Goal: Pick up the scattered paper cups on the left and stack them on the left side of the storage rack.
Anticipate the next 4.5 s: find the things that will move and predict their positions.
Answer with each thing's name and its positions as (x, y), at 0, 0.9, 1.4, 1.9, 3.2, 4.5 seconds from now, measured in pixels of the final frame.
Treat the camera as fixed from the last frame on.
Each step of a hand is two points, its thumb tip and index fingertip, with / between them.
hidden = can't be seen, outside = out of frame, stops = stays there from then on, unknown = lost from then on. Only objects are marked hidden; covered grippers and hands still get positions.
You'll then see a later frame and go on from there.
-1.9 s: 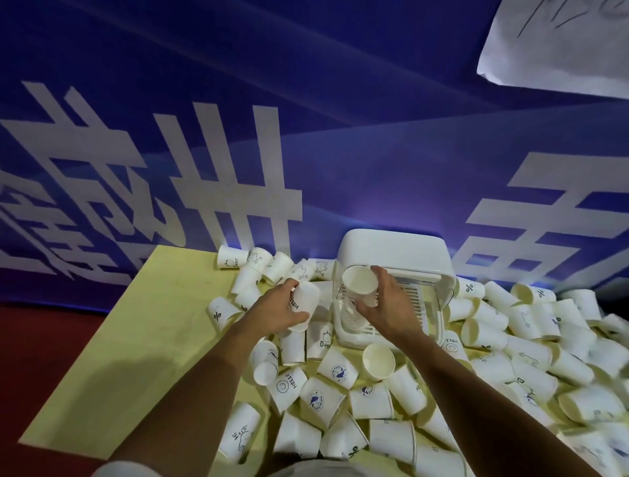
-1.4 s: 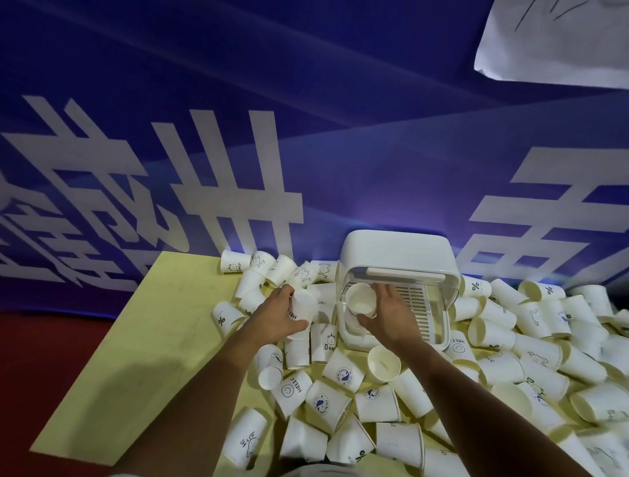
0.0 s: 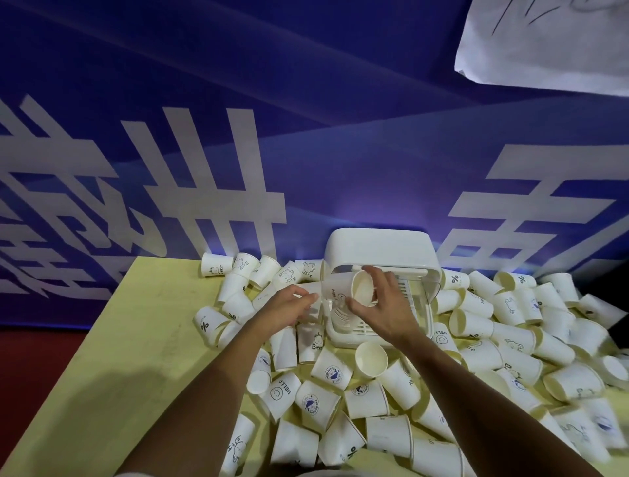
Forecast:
white HELLO paper cup: (348, 287) (349, 301) (349, 302) (349, 302) (349, 302) hidden
white HELLO smiley paper cup: (280, 393) (280, 393) (280, 393) (280, 393) (278, 362) (350, 302)
paper cup with blue logo: (258, 372) (258, 372) (258, 372) (258, 372) (232, 326) (297, 311)
left hand: (317, 294)/(313, 298) (301, 310)/(298, 311) (265, 340)/(260, 339) (251, 363)/(226, 364) (231, 330)/(225, 323) (300, 325)/(292, 309)
right hand: (347, 299)/(363, 268) (345, 308)/(363, 284) (293, 363)/(300, 335) (294, 398)/(279, 370) (280, 382)/(287, 349) (349, 313)/(368, 291)

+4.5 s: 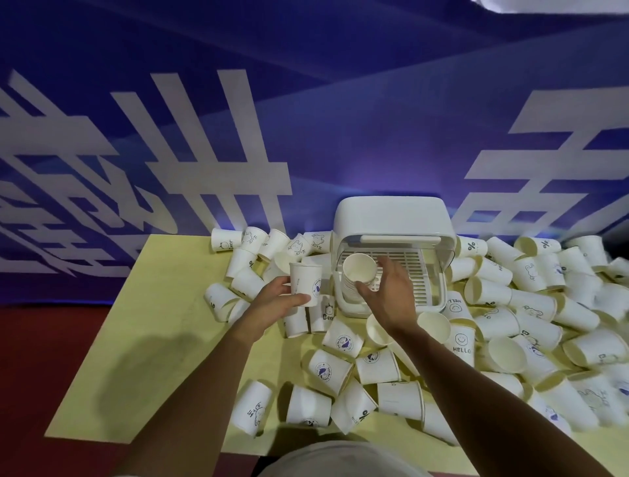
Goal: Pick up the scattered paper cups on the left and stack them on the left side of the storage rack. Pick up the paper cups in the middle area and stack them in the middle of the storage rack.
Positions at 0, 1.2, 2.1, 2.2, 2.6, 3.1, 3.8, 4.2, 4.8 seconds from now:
paper cup with blue logo: (306, 283) (363, 268) (357, 274) stops
left hand: (308, 297)/(300, 281) (322, 296)/(314, 286) (318, 299)/(314, 293) (317, 299)/(313, 293) (317, 299)/(313, 293) (285, 303)/(282, 296) (216, 324)/(214, 317) (213, 316)/(214, 283) (229, 310)/(213, 290)
right hand: (358, 283)/(377, 261) (355, 282)/(373, 252) (354, 284)/(374, 271) (354, 283)/(373, 271) (355, 286)/(375, 269) (312, 287)/(321, 267) (253, 317)/(259, 296) (248, 328)/(252, 306) (246, 321)/(255, 298)

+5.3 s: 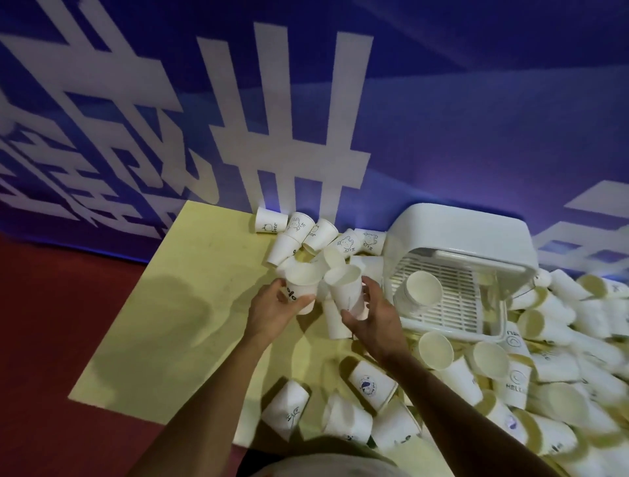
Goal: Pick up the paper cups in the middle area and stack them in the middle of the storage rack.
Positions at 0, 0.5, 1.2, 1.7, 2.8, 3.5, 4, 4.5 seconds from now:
white printed paper cup: (346, 288) (432, 273) (434, 289) (431, 290) hidden hidden hidden hidden
paper cup with percent sign: (302, 286) (366, 288) (368, 298) (383, 296) (446, 282) (427, 289) stops
left hand: (314, 296)/(296, 292) (379, 304)/(357, 290) (379, 316)/(358, 298) (394, 312)/(374, 295) (398, 309)/(381, 290) (386, 306)/(370, 290) (379, 311)/(366, 296) (348, 343)/(334, 328)
right hand: (342, 311)/(359, 277) (423, 294)/(446, 271) (426, 301)/(452, 276) (434, 299)/(436, 289) (436, 290)/(462, 265) (422, 297)/(444, 277) (431, 306)/(449, 287) (370, 374)/(369, 351)

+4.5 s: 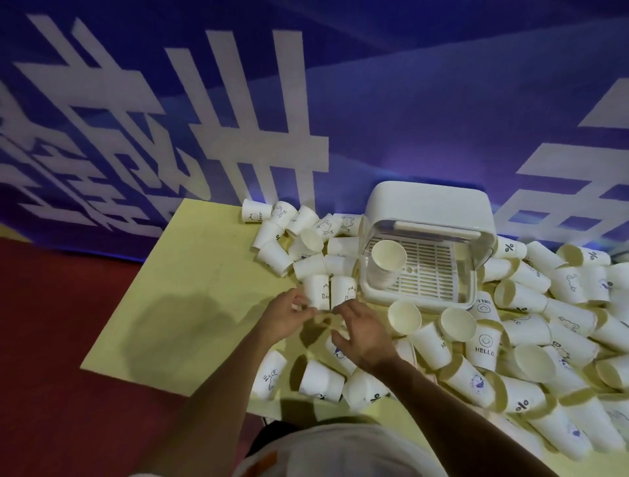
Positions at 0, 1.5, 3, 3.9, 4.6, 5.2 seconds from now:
white paper cup with black print: (321, 382) (344, 278) hidden hidden hidden hidden
paper cup with dinosaur drawing: (268, 374) (295, 302) (366, 251) (394, 250) (389, 256) (389, 256)
left hand: (316, 309)/(306, 298) (303, 295)/(290, 282) (352, 244)/(353, 244) (342, 273)/(337, 267) (335, 282)/(331, 277) (332, 283)/(331, 278)
right hand: (333, 334)/(335, 316) (337, 288)/(356, 257) (373, 259)/(396, 239) (380, 258)/(406, 232) (374, 269)/(404, 243) (371, 276)/(397, 261)

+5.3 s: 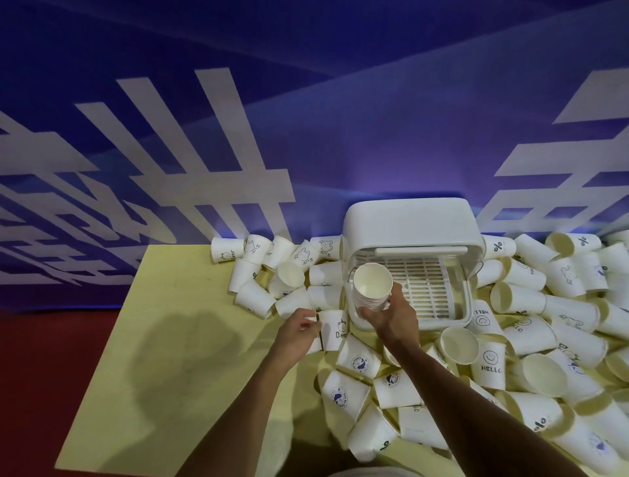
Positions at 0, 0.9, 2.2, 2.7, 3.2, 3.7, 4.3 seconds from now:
paper cup with dinosaur drawing: (372, 283) (373, 262) stops
stack of white paper cups: (371, 292) (372, 270) stops
left hand: (318, 322)/(317, 315) (322, 291)/(326, 285) (316, 298)/(319, 293) (295, 313)/(298, 307) (269, 315)/(270, 311) (256, 305)/(240, 308) (258, 296)/(242, 302)
right hand: (358, 310)/(381, 285) (359, 273)/(376, 273) (365, 288)/(384, 274) (353, 305)/(367, 292) (307, 298)/(317, 283) (279, 286)/(300, 269) (280, 279)/(303, 264)

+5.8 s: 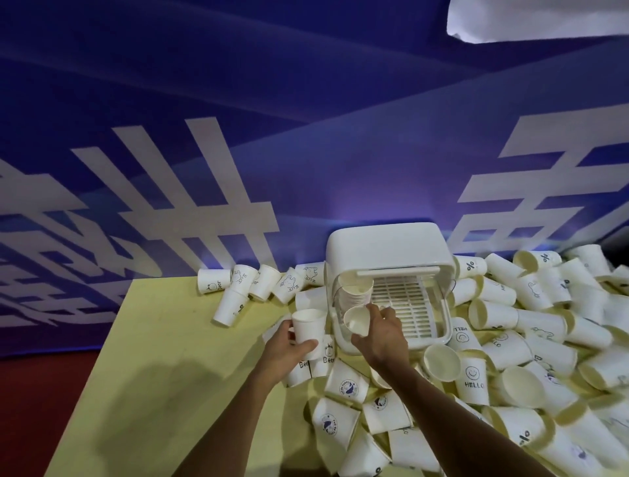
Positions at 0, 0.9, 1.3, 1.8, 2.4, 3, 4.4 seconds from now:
white paper cup: (310, 331) (327, 333) (345, 331) (360, 318) (356, 323) stops
paper cup with bear drawing: (298, 371) (298, 371) (298, 371) (298, 371) (298, 371) (298, 371) (291, 348)
left hand: (315, 341)/(302, 325) (336, 349)/(323, 324) (348, 351)/(337, 321) (317, 346)/(315, 331) (312, 342)/(310, 329) (312, 349)/(309, 335) (297, 348)/(277, 334)
right hand: (350, 335)/(368, 307) (348, 320)/(354, 314) (342, 331)/(356, 310) (352, 332)/(369, 302) (348, 336)/(366, 307) (357, 334)/(366, 313) (310, 352)/(318, 330)

